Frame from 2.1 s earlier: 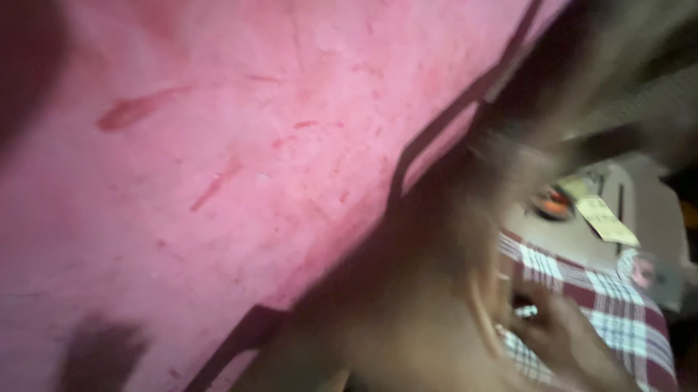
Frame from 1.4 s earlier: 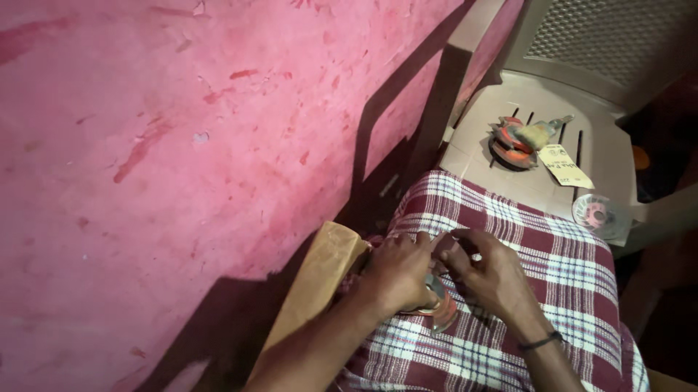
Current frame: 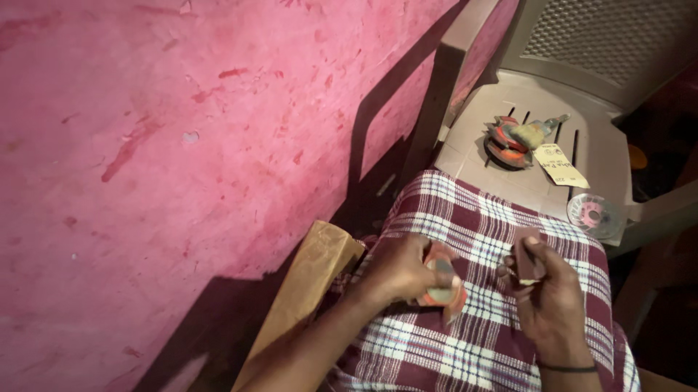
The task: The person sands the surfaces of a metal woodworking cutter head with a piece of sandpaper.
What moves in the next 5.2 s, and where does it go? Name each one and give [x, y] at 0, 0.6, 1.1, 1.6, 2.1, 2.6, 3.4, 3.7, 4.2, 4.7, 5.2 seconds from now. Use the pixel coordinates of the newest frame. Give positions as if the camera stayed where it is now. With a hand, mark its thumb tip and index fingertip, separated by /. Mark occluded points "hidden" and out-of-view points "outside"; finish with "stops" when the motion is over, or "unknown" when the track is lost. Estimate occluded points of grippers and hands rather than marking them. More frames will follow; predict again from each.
orange three-wing metal cutter head: [442, 282] [423, 206] [390, 163] [392, 162] [374, 167] [383, 181] [381, 181] [382, 181] [372, 180] stops
small brown sandpaper piece: [529, 259] [459, 216] [429, 171] [425, 157] [465, 157] [408, 171] [394, 184] [386, 186] [380, 178] [375, 175] [373, 179]
left hand: [452, 279]/[445, 253] [423, 182]/[431, 169] [356, 129]/[393, 122] [352, 132]/[386, 115] [321, 120]/[373, 127] [350, 130]/[407, 143] [359, 134]/[414, 147] [363, 137]/[418, 147] [363, 137]/[418, 145] [359, 134]/[413, 141] [350, 130]/[411, 142]
right hand: [530, 239]/[520, 241] [467, 203]/[457, 206] [438, 166]/[426, 157] [434, 160]/[419, 161] [473, 171]/[470, 146] [413, 190]/[415, 160] [387, 202]/[388, 184] [386, 205]/[388, 181] [389, 193]/[392, 168] [384, 192]/[390, 171] [380, 186]/[391, 165]

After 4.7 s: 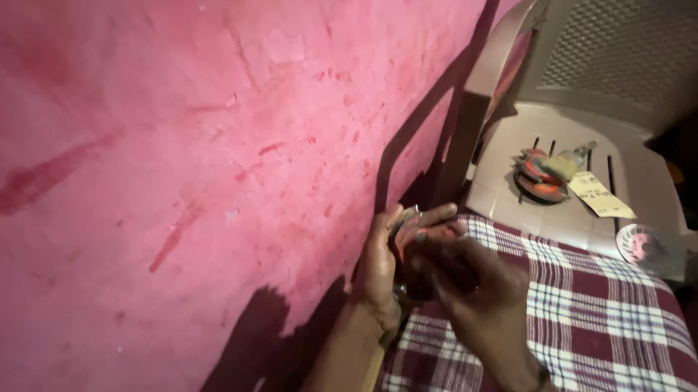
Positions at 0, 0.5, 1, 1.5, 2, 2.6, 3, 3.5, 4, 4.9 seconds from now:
small brown sandpaper piece: [423, 261] [423, 267] [424, 261] [427, 268] [431, 250] [434, 246] [437, 255] [491, 297] [488, 321] [488, 321]
paintbrush with orange-marked handle: [570, 161] [570, 161] [570, 161] [570, 161] [570, 161] [570, 161] [570, 161] [570, 161] [570, 161] [627, 138]
left hand: [395, 207]/[452, 211] [386, 203]/[449, 210] [390, 207]/[448, 209] [387, 205]/[443, 205] [386, 208]/[444, 206] [381, 211]/[438, 202] [382, 211]/[438, 199] [374, 208]/[429, 195] [355, 210]/[405, 188] [366, 199]/[422, 183]
right hand: [428, 266]/[432, 245] [424, 261]/[434, 240] [426, 251]/[437, 231] [419, 261]/[431, 245] [421, 246]/[436, 229] [421, 247]/[433, 229] [421, 250]/[436, 239] [473, 284]/[466, 284] [571, 148]/[579, 162] [609, 140]/[603, 142]

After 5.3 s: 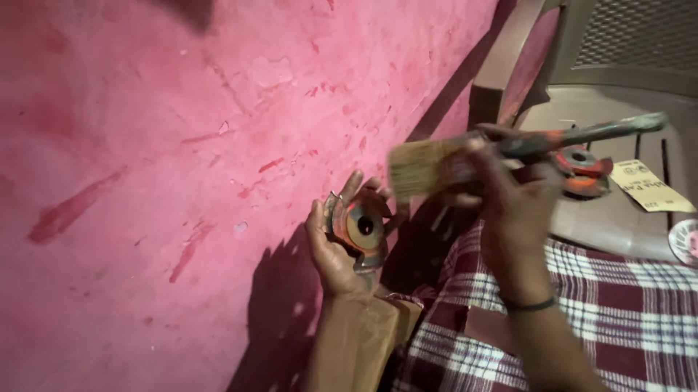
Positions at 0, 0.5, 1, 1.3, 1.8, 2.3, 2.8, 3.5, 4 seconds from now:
orange three-wing metal cutter head: [363, 226] [341, 223] [335, 222] [338, 209] [341, 214] [336, 215] [338, 204] [336, 221] [330, 216]
paintbrush with orange-marked handle: [513, 147] [401, 217] [424, 209] [396, 208] [366, 255] [391, 227] [398, 216] [389, 214] [386, 195]
left hand: [310, 203]/[363, 174] [290, 204]/[335, 174] [282, 205]/[327, 171] [285, 201]/[335, 166] [288, 202]/[335, 169] [283, 199]/[329, 166] [291, 201]/[331, 172] [282, 203]/[327, 173] [286, 199]/[334, 175]
right hand: [474, 144]/[479, 129] [408, 227]/[398, 203] [412, 217]/[407, 191] [384, 213]/[385, 189] [355, 262]/[346, 221] [399, 234]/[383, 206] [366, 229]/[364, 198] [397, 237]/[380, 192] [369, 204]/[371, 177]

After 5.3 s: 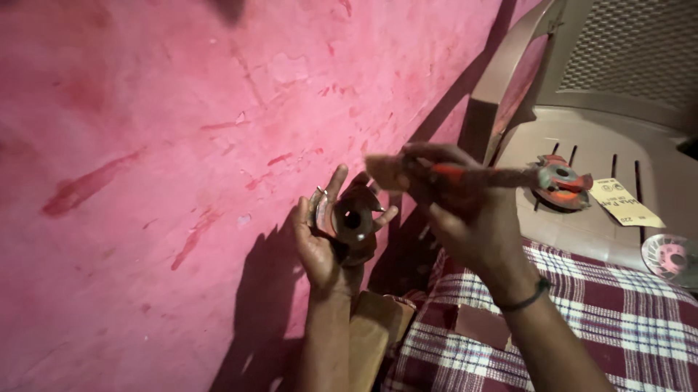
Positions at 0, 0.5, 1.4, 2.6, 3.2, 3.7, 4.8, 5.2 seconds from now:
orange three-wing metal cutter head: [350, 221] [357, 224] [365, 228] [364, 228] [368, 230] [382, 233] [384, 244] [382, 247]
small brown sandpaper piece: [482, 326] [482, 326] [482, 326] [482, 326] [482, 326] [491, 322] [419, 241] [421, 236]
paintbrush with orange-marked handle: [449, 174] [545, 181] [522, 196] [503, 188] [509, 196] [521, 204] stops
left hand: [300, 203]/[335, 175] [308, 201]/[352, 172] [317, 202]/[363, 174] [318, 204]/[362, 179] [321, 206]/[363, 180] [336, 206]/[378, 180] [335, 212]/[388, 194] [338, 215]/[385, 195]
right hand: [422, 205]/[409, 165] [526, 189]/[524, 175] [520, 197]/[525, 199] [496, 202]/[524, 196] [501, 197]/[522, 195] [475, 339]/[475, 318] [407, 252]/[410, 229] [403, 254]/[410, 230]

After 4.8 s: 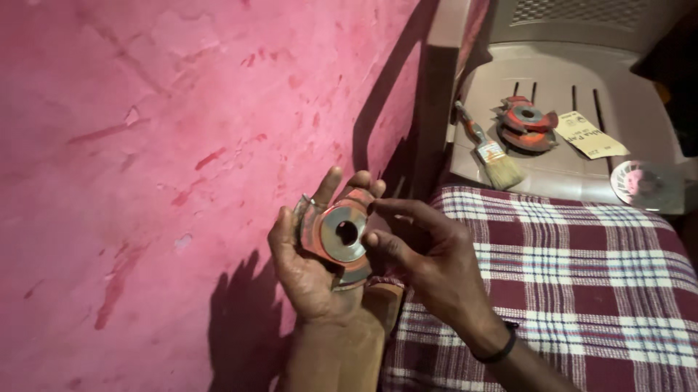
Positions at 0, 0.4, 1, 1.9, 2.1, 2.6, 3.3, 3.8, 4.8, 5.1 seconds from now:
orange three-wing metal cutter head: [345, 234] [343, 239] [346, 254] [348, 257] [349, 259] [350, 262] [350, 258] [351, 260] [351, 256] [355, 255]
small brown sandpaper piece: [382, 231] [383, 227] [384, 250] [379, 268] [383, 254] [391, 247] [381, 268] [384, 264] [368, 267] [368, 271]
left hand: [278, 211]/[338, 173] [282, 214]/[335, 176] [287, 233]/[336, 191] [287, 237]/[338, 194] [286, 238]/[338, 194] [289, 241]/[340, 197] [291, 237]/[341, 194] [291, 237]/[341, 196] [305, 229]/[359, 195] [312, 222]/[366, 197]
right hand: [374, 237]/[372, 208] [368, 241]/[372, 211] [372, 263]/[375, 231] [371, 265]/[376, 236] [376, 265]/[379, 236] [378, 264]/[380, 236] [374, 265]/[375, 235] [376, 268]/[377, 236] [358, 275]/[357, 242] [361, 275]/[359, 244]

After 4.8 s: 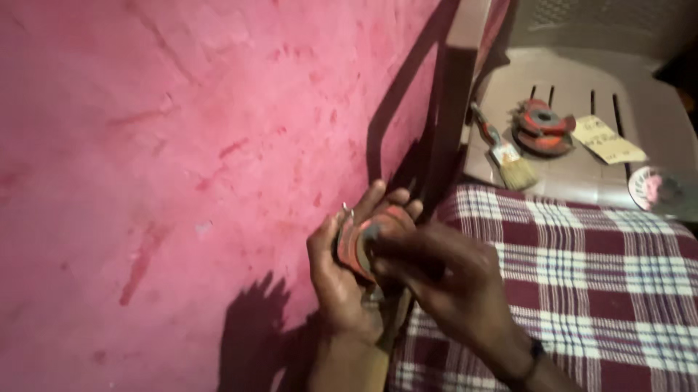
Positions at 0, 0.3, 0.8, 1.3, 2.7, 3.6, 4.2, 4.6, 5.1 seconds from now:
orange three-wing metal cutter head: [371, 247] [375, 247] [373, 249] [372, 271] [361, 275] [374, 268] [381, 267] [382, 276] [386, 280]
small brown sandpaper piece: [393, 254] [392, 258] [389, 256] [395, 259] [373, 276] [399, 281] [396, 287] [417, 274] [415, 246]
left hand: [327, 218]/[381, 188] [334, 212]/[388, 190] [351, 210]/[410, 204] [336, 225]/[404, 217] [343, 237]/[406, 220] [347, 237]/[407, 216] [342, 236]/[403, 211] [331, 242]/[389, 211] [332, 242]/[389, 208]
right hand: [378, 265]/[378, 233] [380, 266]/[380, 235] [386, 264]/[387, 233] [397, 277]/[398, 243] [376, 292]/[374, 263] [390, 292]/[392, 257] [385, 288]/[387, 258] [405, 282]/[407, 260] [406, 265]/[416, 242]

